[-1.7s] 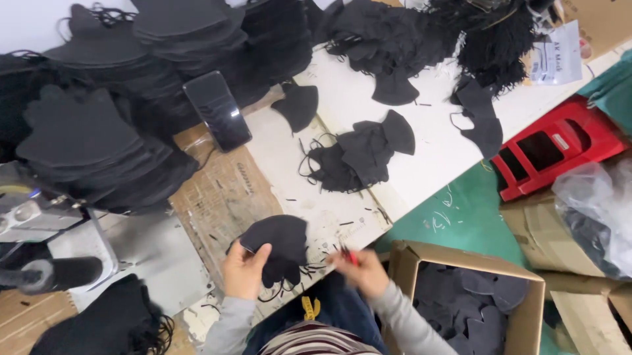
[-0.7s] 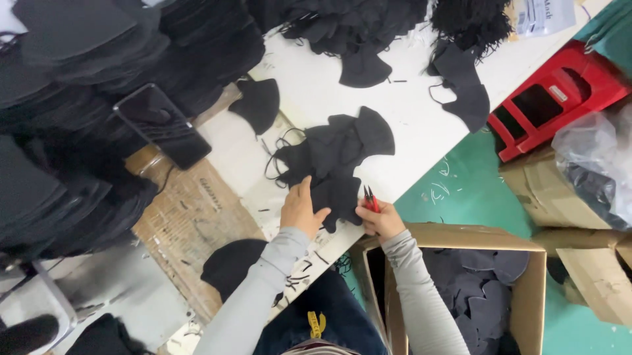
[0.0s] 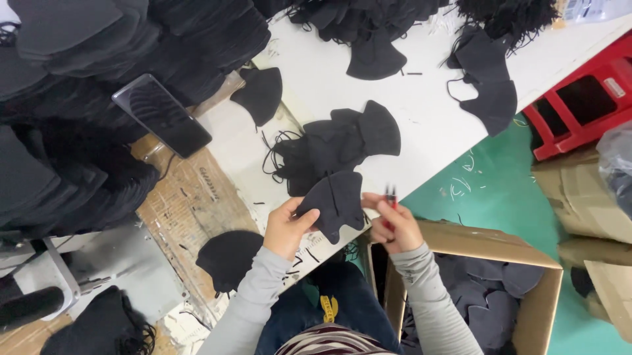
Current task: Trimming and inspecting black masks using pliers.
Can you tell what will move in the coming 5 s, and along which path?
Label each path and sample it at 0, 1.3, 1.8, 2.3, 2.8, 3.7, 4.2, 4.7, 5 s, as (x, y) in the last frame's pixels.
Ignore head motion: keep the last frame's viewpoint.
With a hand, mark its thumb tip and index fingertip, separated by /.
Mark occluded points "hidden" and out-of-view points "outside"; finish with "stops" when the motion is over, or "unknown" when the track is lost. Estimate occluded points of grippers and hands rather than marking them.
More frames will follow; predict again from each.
red-handled snips: (390, 202) (399, 236) (392, 253) (381, 276) (440, 263) (413, 146) (420, 170) (485, 292) (483, 255)
black face mask: (333, 203) (346, 226) (327, 221) (337, 228) (342, 242) (240, 252) (214, 267) stops
black face mask: (380, 129) (380, 129) (380, 129) (380, 129) (380, 129) (380, 129) (385, 152) (465, 272) hidden
left hand: (316, 212)/(316, 200) (319, 229)/(322, 217) (328, 230)/(333, 206) (332, 233)/(344, 220) (337, 248)/(344, 223) (231, 253)/(202, 240) (281, 226)/(247, 189) (400, 306)/(400, 311) (370, 301)/(370, 276)
right hand: (382, 205)/(369, 201) (382, 241)/(378, 237) (408, 256)/(392, 238) (376, 286)/(377, 256) (410, 263)/(418, 236) (397, 149)/(413, 147) (403, 177)/(410, 177) (472, 294)/(486, 301) (474, 253)/(485, 249)

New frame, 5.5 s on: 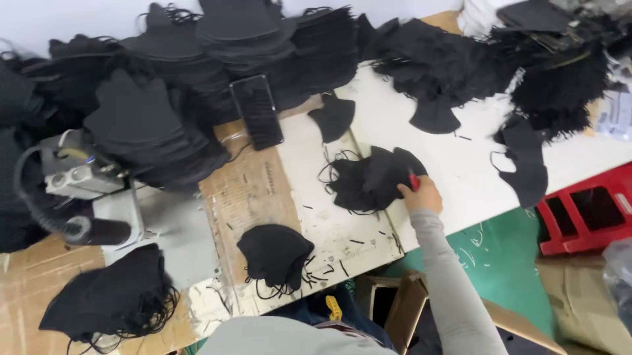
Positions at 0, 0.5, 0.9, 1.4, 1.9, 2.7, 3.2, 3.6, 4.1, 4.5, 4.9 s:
red-handled snips: (413, 180) (420, 195) (471, 193) (444, 237) (430, 251) (404, 274) (421, 269) (405, 277) (419, 184) (428, 186) (451, 188)
black face mask: (386, 173) (394, 181) (414, 198) (410, 215) (427, 224) (434, 226) (405, 223) (403, 227) (285, 251) (289, 243) (289, 243)
black face mask: hidden hidden hidden hidden hidden (399, 175) (399, 175) (399, 175) (392, 178) (396, 183) (401, 200)
left hand: outside outside (349, 192)/(341, 172) (399, 227)/(399, 219) (388, 236)/(382, 240) (393, 240)/(385, 246) (366, 230)/(373, 208) (363, 234)/(370, 216) (257, 257)/(232, 242) (311, 230)/(308, 217) (353, 192)/(352, 182)
right hand: (399, 188)/(416, 181) (410, 199)/(419, 200) (451, 202)/(448, 191) (426, 233)/(430, 215) (441, 237)/(437, 217) (402, 282)/(409, 260) (418, 277)/(423, 252) (405, 284)/(410, 263) (405, 187)/(427, 175) (414, 190)/(424, 191) (434, 202)/(438, 196)

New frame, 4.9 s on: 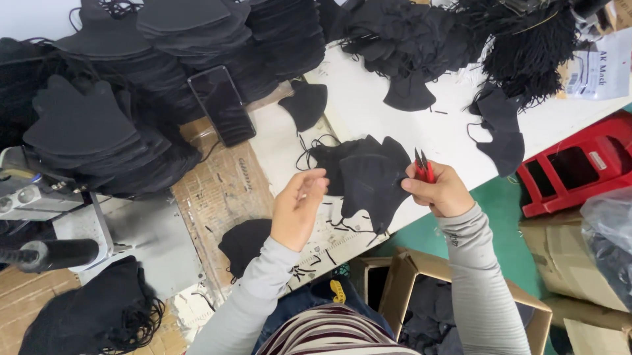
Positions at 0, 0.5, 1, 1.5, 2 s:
red-handled snips: (423, 169) (387, 236) (371, 244) (372, 249) (389, 250)
black face mask: (374, 185) (360, 193) (351, 199) stops
left hand: (323, 183)/(322, 171) (351, 206)/(345, 216) (349, 215)/(353, 212) (349, 219)/(353, 214) (325, 209)/(328, 189)
right hand: (407, 184)/(410, 177) (384, 244)/(382, 221) (369, 252)/(368, 226) (369, 258)/(369, 234) (387, 259)/(389, 231)

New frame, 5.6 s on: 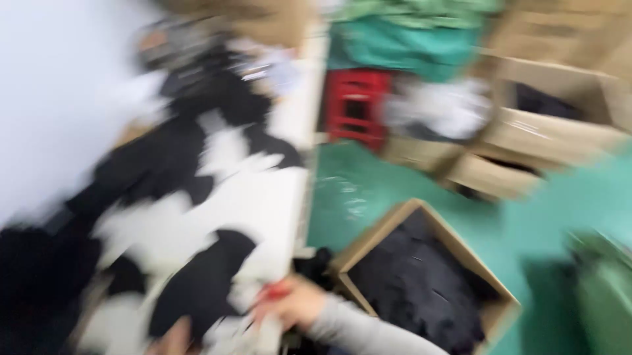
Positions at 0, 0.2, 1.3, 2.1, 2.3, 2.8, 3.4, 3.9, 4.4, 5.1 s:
red-handled snips: (273, 293) (300, 267) (271, 322) (258, 341) (260, 345) (241, 246) (243, 247) (251, 340) (248, 344) (263, 332)
black face mask: hidden (171, 314) outside outside outside outside outside stops
black face mask: hidden hidden hidden hidden hidden (205, 273) (195, 326) (170, 344) (167, 349) outside
right hand: (259, 311)/(254, 307) (299, 276)/(284, 274) (276, 330)/(254, 312) (264, 347)/(242, 330) (266, 352)/(246, 334) (235, 253)/(240, 231) (244, 264)/(241, 258) (259, 347)/(244, 329) (253, 352)/(237, 333) (271, 337)/(250, 319)

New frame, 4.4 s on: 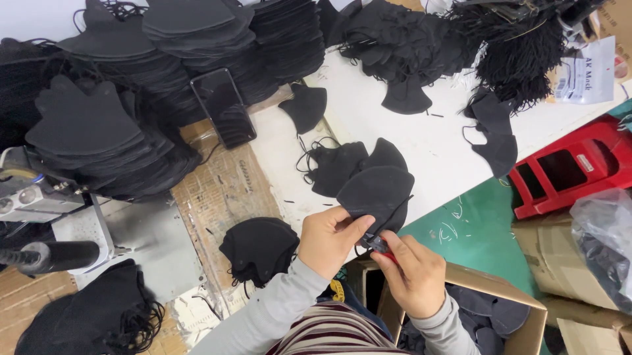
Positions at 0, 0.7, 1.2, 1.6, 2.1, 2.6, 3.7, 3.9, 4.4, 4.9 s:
red-handled snips: (381, 248) (397, 253) (404, 195) (407, 171) (412, 218) (386, 245) (386, 254) (373, 265) (370, 179) (388, 198)
black face mask: (376, 196) (359, 205) (331, 252) (261, 245) (255, 252) (255, 252) (255, 252) (255, 252) hidden hidden
black face mask: (387, 155) (387, 155) (387, 155) (390, 157) (379, 224) (394, 211) (357, 210) (343, 225) (258, 250) (248, 249)
black face mask: hidden (340, 168) (340, 168) (340, 168) (340, 168) (340, 168) (340, 168) (340, 168) (338, 171) (341, 195)
left hand: (370, 221)/(369, 217) (343, 209)/(348, 192) (313, 253)/(304, 244) (240, 246)/(221, 234) (367, 213)/(363, 204) (370, 206)/(372, 210) (335, 209)/(336, 191) (324, 223)/(330, 209) (254, 251)/(234, 245) (292, 214)/(311, 224)
right hand: (376, 255)/(384, 233) (396, 262)/(400, 235) (401, 250)/(402, 238) (398, 175)/(412, 174) (395, 217)/(401, 201) (387, 255)/(389, 233) (383, 263)/(386, 237) (374, 273)/(376, 248) (359, 186)/(372, 176) (376, 202)/(377, 199)

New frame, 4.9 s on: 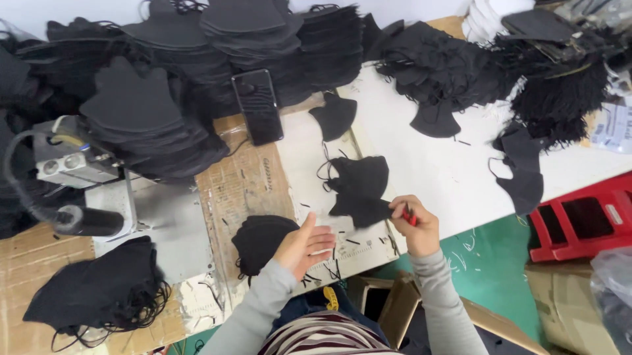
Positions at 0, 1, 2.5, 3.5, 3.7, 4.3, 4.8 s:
red-handled snips: (408, 216) (384, 256) (401, 186) (457, 235) (440, 236) (429, 258) (407, 270)
black face mask: (360, 206) (377, 211) (274, 243) stops
black face mask: (361, 176) (361, 176) (361, 176) (363, 200) (369, 200) (359, 195) (376, 229)
left hand: (311, 217)/(326, 230) (366, 229)/(367, 242) (272, 247)/(254, 241) (349, 202)/(357, 204) (354, 202)/(365, 203) (343, 202)/(353, 203) (369, 246)/(367, 228)
right hand: (395, 219)/(397, 215) (381, 263)/(385, 241) (386, 190)/(403, 184) (465, 233)/(442, 221) (438, 242)/(422, 229) (414, 265)/(406, 261) (390, 268)/(392, 247)

